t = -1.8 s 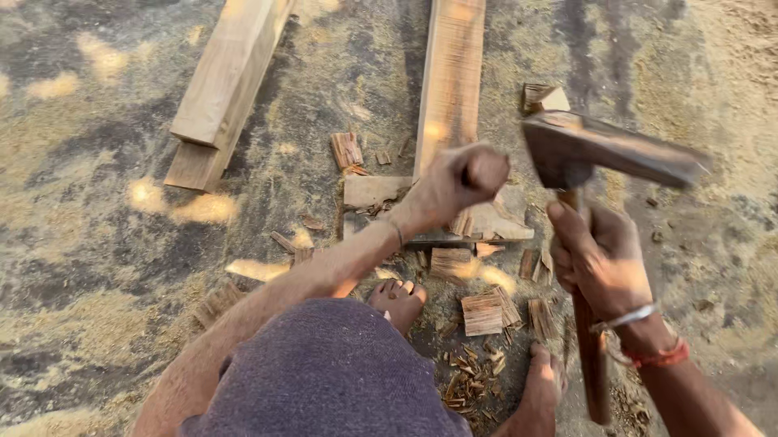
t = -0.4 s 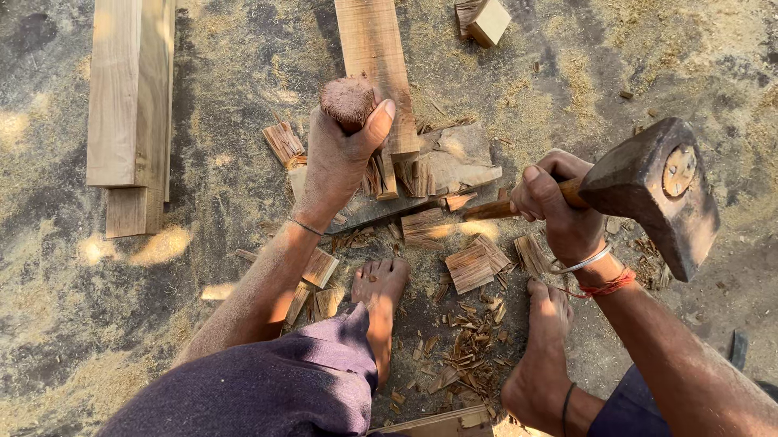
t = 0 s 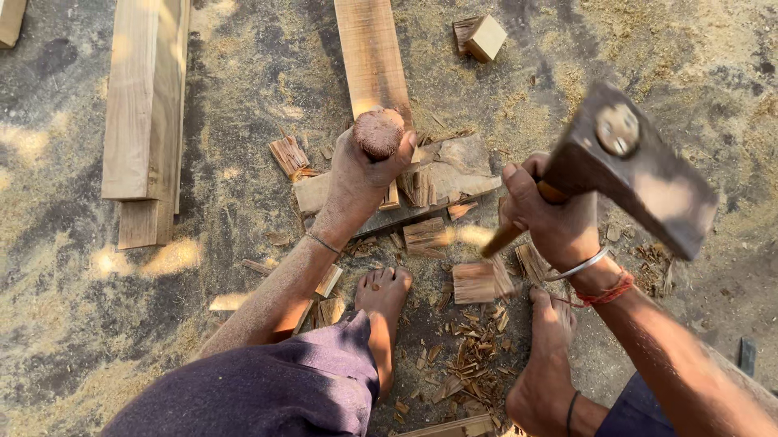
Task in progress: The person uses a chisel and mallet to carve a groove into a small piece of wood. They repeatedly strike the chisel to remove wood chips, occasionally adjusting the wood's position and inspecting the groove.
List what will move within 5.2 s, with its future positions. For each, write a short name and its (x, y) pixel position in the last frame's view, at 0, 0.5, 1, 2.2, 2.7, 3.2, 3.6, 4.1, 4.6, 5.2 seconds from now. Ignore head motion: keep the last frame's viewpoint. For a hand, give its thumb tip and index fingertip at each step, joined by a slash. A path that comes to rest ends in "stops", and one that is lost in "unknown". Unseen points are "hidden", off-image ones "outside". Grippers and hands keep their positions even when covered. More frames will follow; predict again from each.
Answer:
wooden-handled chisel: (378, 136) (406, 127) (416, 121) (407, 139) (418, 103) (369, 93) (370, 94) (403, 99) (448, 95) (452, 101)
adze-style hammer with wooden handle: (565, 185) (489, 136) (497, 131) (508, 168) (546, 139) (551, 144) (547, 148) (455, 102) (512, 92) (551, 148)
left hand: (415, 137)/(401, 144) (433, 145)/(426, 131) (446, 140)/(438, 121) (431, 149)/(422, 131) (445, 125)/(440, 100) (404, 110)/(399, 97) (407, 113)/(401, 97) (437, 124)/(432, 90) (468, 122)/(458, 92) (471, 125)/(455, 111)
right hand: (509, 167)/(520, 189) (486, 148)/(491, 173) (501, 147)/(515, 175) (496, 171)/(512, 201) (538, 142)/(533, 179) (539, 148)/(533, 180) (537, 148)/(529, 184) (448, 113)/(470, 146) (508, 106)/(515, 145) (541, 104)/(528, 141)

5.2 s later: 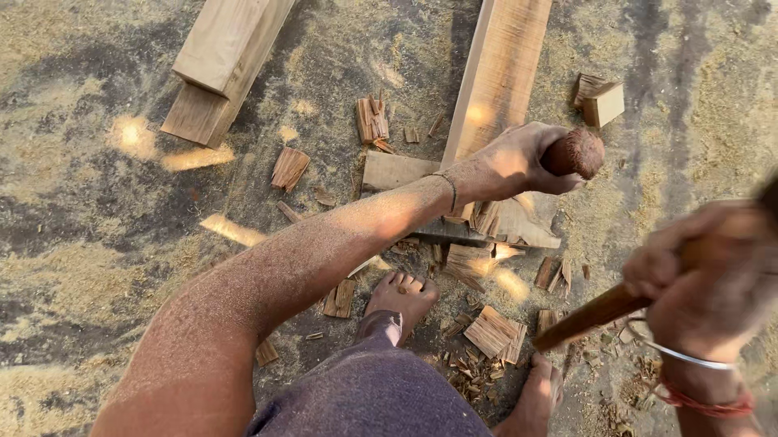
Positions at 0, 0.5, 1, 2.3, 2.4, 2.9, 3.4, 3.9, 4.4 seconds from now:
wooden-handled chisel: (570, 154) (540, 160) (507, 131) (559, 157) (553, 157) (539, 158) (545, 165) (488, 125) (554, 145)
adze-style hammer with wooden handle: (693, 261) (600, 217) (623, 246) (681, 236) (622, 218) (621, 208) (616, 235) (611, 245) (688, 244)
left hand: (579, 186)/(564, 164) (553, 189)/(549, 167) (526, 161)/(523, 139) (569, 190)/(558, 146) (564, 191)/(558, 150) (545, 193)/(547, 169) (545, 196)/(548, 172) (504, 148)/(484, 148) (567, 183)/(562, 146)
right hand: (715, 219)/(664, 240) (606, 224)/(596, 256) (616, 244)/(598, 276) (647, 217)/(628, 239) (595, 221)/(602, 245) (611, 214)/(602, 256) (594, 228)/(592, 266) (607, 245)/(589, 277) (703, 251)/(657, 269)

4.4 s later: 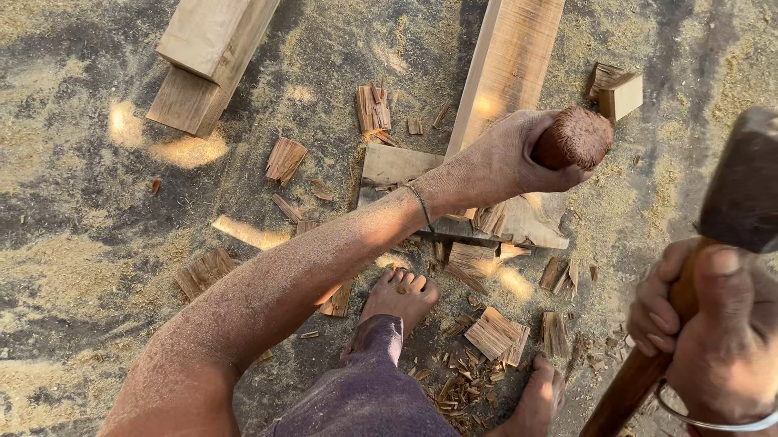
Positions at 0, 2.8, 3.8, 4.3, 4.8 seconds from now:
wooden-handled chisel: (569, 140) (403, 129) (550, 167) (546, 177) (540, 170)
adze-style hammer with wooden handle: (711, 252) hidden (705, 286) (672, 228) (708, 237)
left hand: (582, 181)/(576, 140) (432, 122)/(418, 125) (570, 218)/(561, 181) (559, 217)/(557, 186) (557, 209)/(549, 181)

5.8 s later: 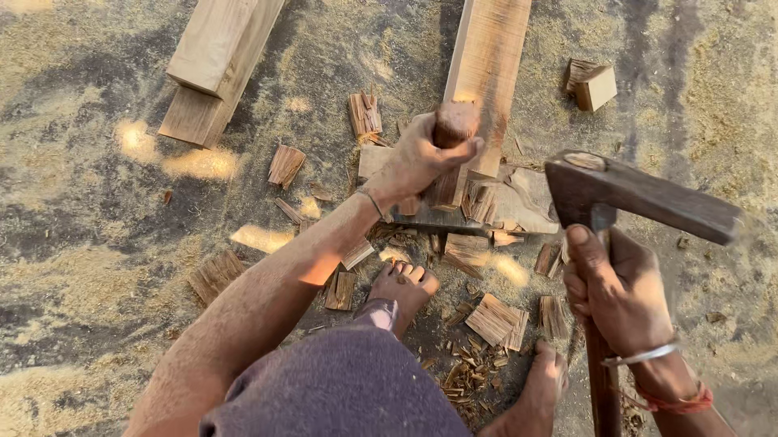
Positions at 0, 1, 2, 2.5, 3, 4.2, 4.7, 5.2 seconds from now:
wooden-handled chisel: (452, 126) (513, 182) (555, 133) (563, 133) (562, 137) (559, 138) (553, 146) (541, 143)
adze-style hammer with wooden handle: (590, 233) (643, 221) (683, 265) (666, 262) (665, 275) (680, 292) (659, 208) (674, 223)
left hand: (491, 162)/(477, 129) (517, 214)/(520, 173) (567, 172)/(568, 132) (577, 172)/(575, 138) (575, 185)/(579, 148) (567, 178)/(560, 155) (553, 184)/(552, 159) (549, 178)/(541, 157)
right hand: (576, 228)/(575, 258) (591, 208)/(587, 253) (701, 208)/(661, 231) (650, 152)/(628, 186) (671, 169)/(643, 212) (685, 205)/(652, 246) (610, 201)/(617, 243) (646, 191)/(641, 251)

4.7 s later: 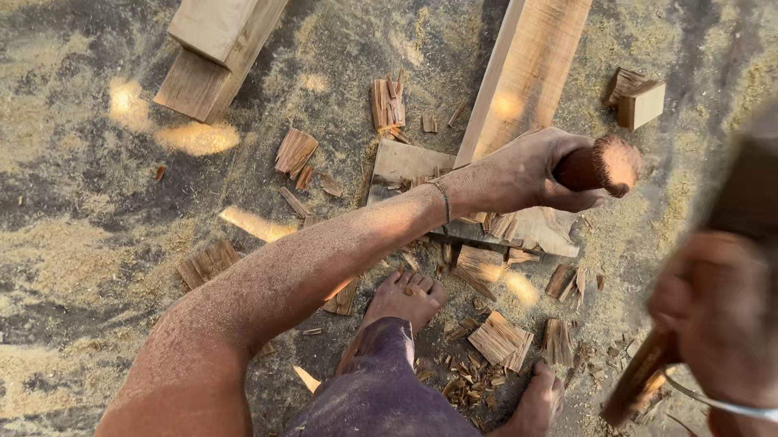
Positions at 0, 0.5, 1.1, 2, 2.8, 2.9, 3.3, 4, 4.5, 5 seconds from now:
wooden-handled chisel: (596, 166) (582, 160) (559, 172) (592, 153) (572, 155) (582, 159) (564, 157) (571, 193) (545, 200) (561, 169)
adze-style hammer with wooden handle: (711, 255) (731, 279) (646, 223) (739, 263) (663, 203) (700, 225) (698, 226) (710, 257) (631, 261) (682, 253)
left hand: (590, 208)/(592, 180) (586, 201)/(578, 174) (578, 213)/(580, 190) (595, 192)/(596, 161) (579, 195)/(577, 170) (582, 195)/(579, 169) (573, 193)/(564, 174) (572, 231)/(575, 200) (557, 235)/(559, 209) (569, 204)/(569, 165)
right hand: (656, 239)/(653, 283) (706, 239)/(685, 301) (640, 229)/(641, 273) (739, 226)/(680, 256) (640, 203)/(634, 256) (660, 201)/(643, 262) (687, 219)/(662, 270) (690, 245)/(668, 283) (622, 254)/(629, 273) (680, 247)/(656, 281)

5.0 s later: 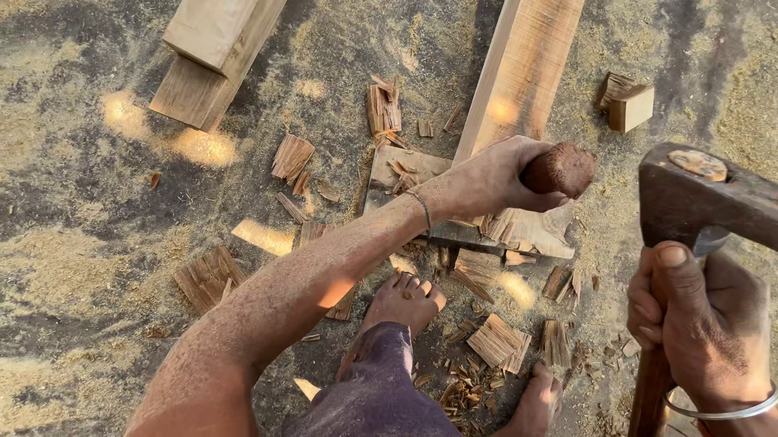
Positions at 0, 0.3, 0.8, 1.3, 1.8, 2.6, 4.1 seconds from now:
wooden-handled chisel: (556, 171) (547, 163) (535, 182) (549, 182) (541, 200) (555, 164) (554, 186)
adze-style hammer with wooden handle: (675, 252) (684, 233) (608, 224) (683, 250) (623, 250) (722, 269) (698, 270)
left hand: (564, 206)/(562, 167) (558, 202)/(553, 174) (561, 214)/(561, 195) (561, 216)/(553, 193) (545, 230)/(544, 207) (562, 206)/(565, 164) (562, 225)/(552, 201)
right hand: (672, 247)/(650, 280) (661, 228)/(643, 266) (599, 230)/(598, 259) (673, 241)/(650, 279) (591, 243)/(597, 253) (733, 255)/(678, 267) (656, 253)/(634, 267)

